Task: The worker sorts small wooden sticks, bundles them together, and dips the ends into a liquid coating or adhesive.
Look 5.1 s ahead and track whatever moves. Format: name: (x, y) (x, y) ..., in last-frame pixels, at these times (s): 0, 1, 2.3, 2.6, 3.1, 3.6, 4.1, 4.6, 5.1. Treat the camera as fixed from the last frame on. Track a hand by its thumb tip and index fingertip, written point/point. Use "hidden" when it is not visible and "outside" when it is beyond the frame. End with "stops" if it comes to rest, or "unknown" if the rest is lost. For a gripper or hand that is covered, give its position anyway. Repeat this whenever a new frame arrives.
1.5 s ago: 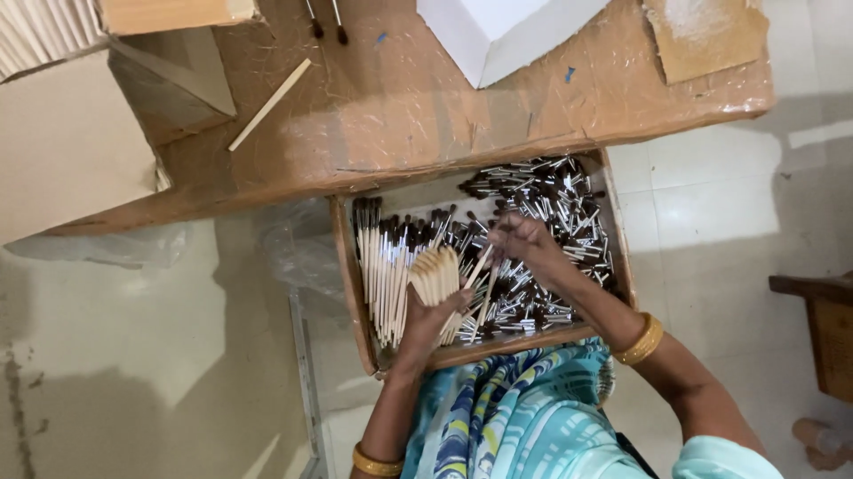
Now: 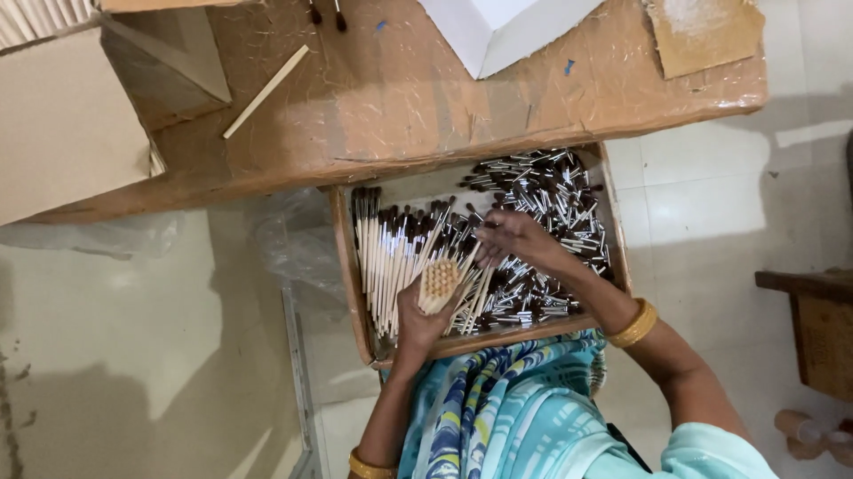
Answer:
bundle of wooden sticks: (439, 283) (419, 278) (426, 276) (429, 277) (409, 306) (423, 269) (426, 264) (446, 296) (413, 283)
left hand: (459, 291)/(448, 273) (453, 287)/(453, 281) (459, 290)/(456, 277) (463, 291)/(454, 268) (434, 310)/(423, 295) (458, 276)/(436, 251) (459, 273)/(462, 267) (454, 295)/(443, 277) (443, 288)/(433, 277)
right hand: (481, 228)/(480, 234) (485, 223)/(481, 226) (490, 217)/(483, 223) (487, 231)/(484, 237) (475, 193)/(483, 196) (496, 188)/(495, 180) (491, 213)/(487, 215) (489, 214)/(490, 216) (490, 198)/(486, 189)

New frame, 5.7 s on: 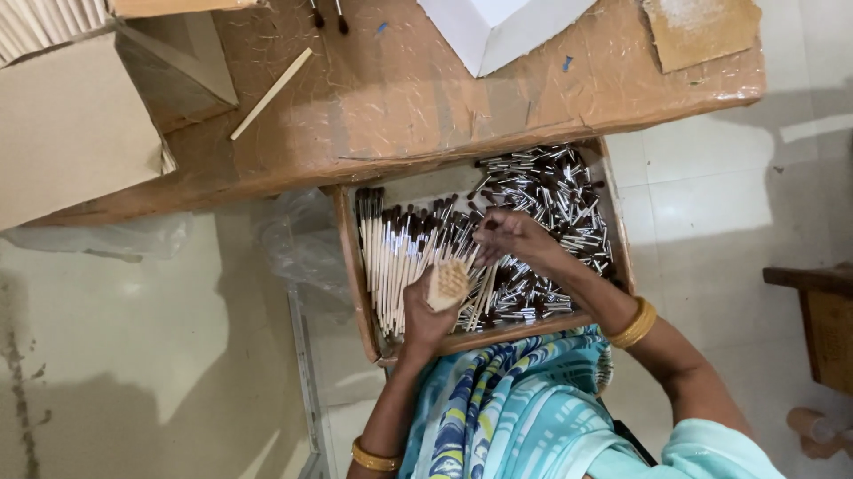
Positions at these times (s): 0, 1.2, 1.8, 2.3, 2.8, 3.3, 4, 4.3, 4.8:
bundle of wooden sticks: (446, 285) (421, 278) (417, 305) (411, 292) (421, 283) (415, 307) (422, 284) (450, 306) (404, 294)
left hand: (462, 289)/(454, 269) (455, 286)/(449, 275) (442, 306)/(430, 299) (442, 295)/(438, 286) (456, 287)/(456, 281) (439, 313)/(428, 298) (454, 289)/(451, 277) (460, 303)/(448, 290) (434, 298)/(427, 285)
right hand: (479, 235)/(479, 240) (473, 238)/(473, 239) (506, 189)/(492, 180) (493, 187)/(490, 177) (479, 235)/(477, 238) (485, 189)/(476, 179) (478, 236)/(475, 240) (474, 241)/(469, 240) (509, 185)/(499, 176)

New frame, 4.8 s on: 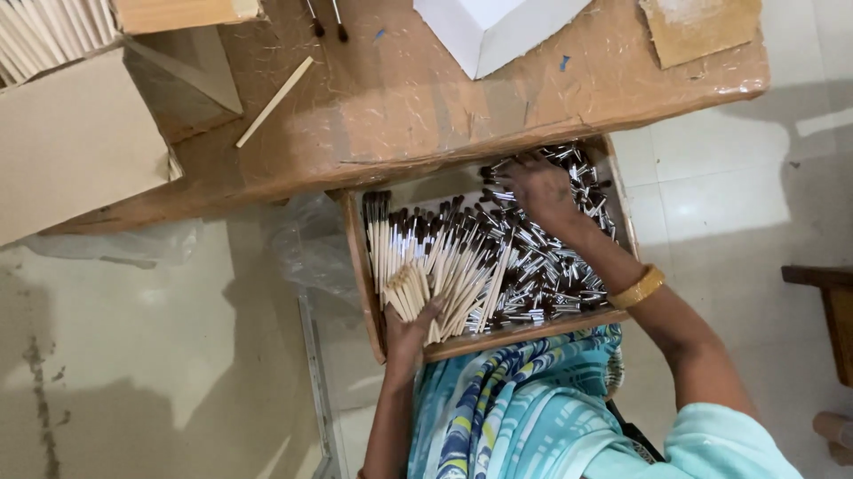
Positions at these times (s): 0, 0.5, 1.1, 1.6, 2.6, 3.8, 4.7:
bundle of wooden sticks: (408, 293) (427, 277) (416, 319) (436, 267) (420, 304) (456, 291) (426, 273)
left hand: (438, 297)/(431, 285) (459, 284)/(461, 278) (441, 324)/(432, 311) (466, 275)/(470, 265) (439, 316)/(412, 295) (466, 292)/(462, 282) (451, 286)/(403, 281)
right hand: (513, 183)/(503, 175) (491, 228)/(488, 231) (502, 204)/(499, 197) (503, 215)/(499, 215) (515, 204)/(513, 194) (487, 238)/(487, 243) (492, 194)/(495, 192)

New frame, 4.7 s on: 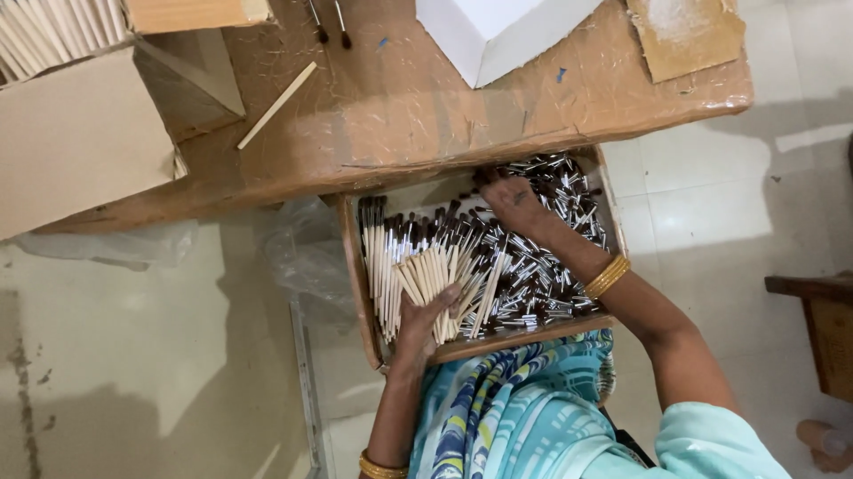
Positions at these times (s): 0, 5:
bundle of wooden sticks: (426, 279) (418, 327)
left hand: (452, 292)/(403, 288) (420, 346)/(406, 327)
right hand: (490, 202)/(493, 200) (421, 382)/(450, 345)

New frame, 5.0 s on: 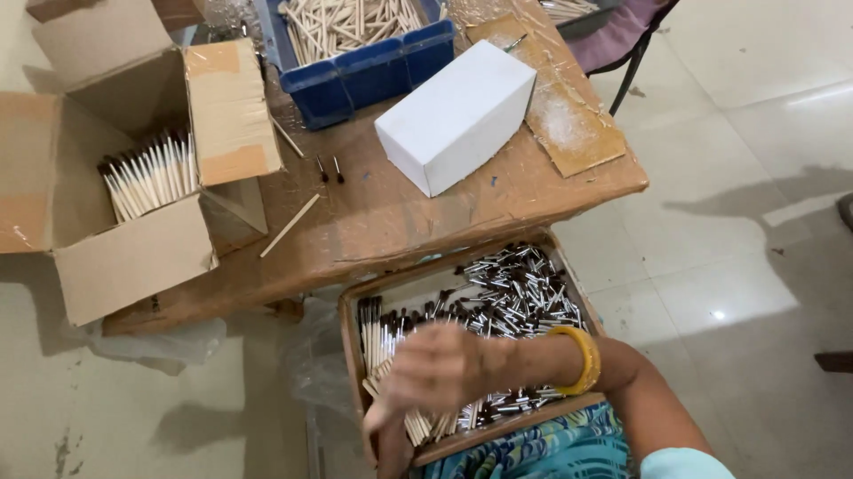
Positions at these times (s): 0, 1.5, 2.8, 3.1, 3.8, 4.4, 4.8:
bundle of wooden sticks: (416, 423) (429, 364) (424, 367) (464, 387) (408, 397) (370, 405) (359, 432)
left hand: (418, 442)/(405, 425) (457, 365)/(460, 355) (449, 367)/(453, 358) (467, 388)/(456, 367) (429, 388)/(429, 387) (396, 391)/(388, 386) (382, 411)/(379, 413)
right hand: (378, 418)/(402, 387) (478, 311)/(476, 315) (473, 314)/(470, 320) (468, 332)/(471, 339) (575, 477)/outside (306, 363)/(261, 294) (187, 279)/(139, 220)

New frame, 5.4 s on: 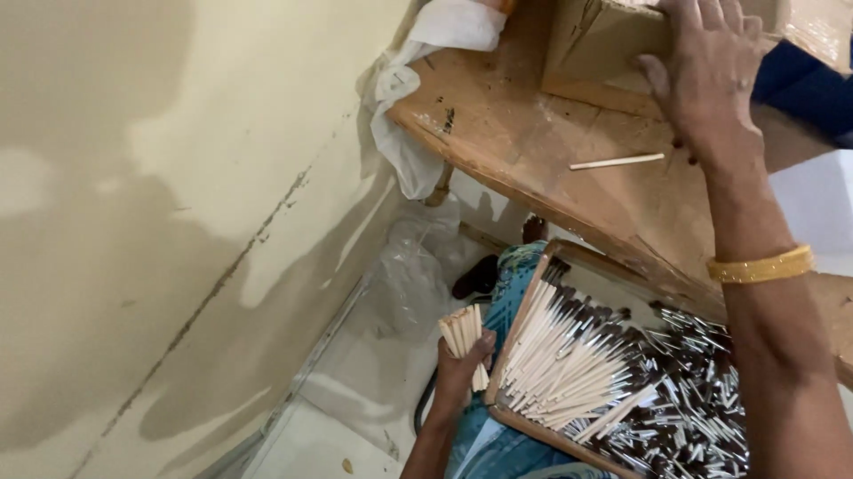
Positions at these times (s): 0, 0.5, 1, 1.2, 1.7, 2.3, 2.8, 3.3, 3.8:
bundle of wooden sticks: (464, 339) (487, 331) (487, 320) (483, 289) (663, 343) (652, 341) (626, 334) (616, 391) (620, 415)
orange plastic bag: (498, 5) outside (489, 125) (583, 234) (776, 375) (800, 407) (706, 425) (693, 415) (645, 420)
open cardboard box of brushes: (660, 40) (717, 35) stops
left hand: (489, 336)/(489, 339) (513, 333)/(511, 327) (513, 326)/(511, 322) (525, 291)/(519, 284) (696, 368)/(691, 354) (682, 372)/(693, 359) (666, 371)/(674, 344) (649, 405)/(662, 385) (643, 454)/(658, 439)
right hand: (637, 66)/(674, 7) (485, 17)/outside (523, 158)/(525, 118) (616, 260)/(607, 239) (789, 404)/(822, 374) outside (753, 424)/(778, 423) (662, 406)/(675, 402) (603, 429)/(598, 422)

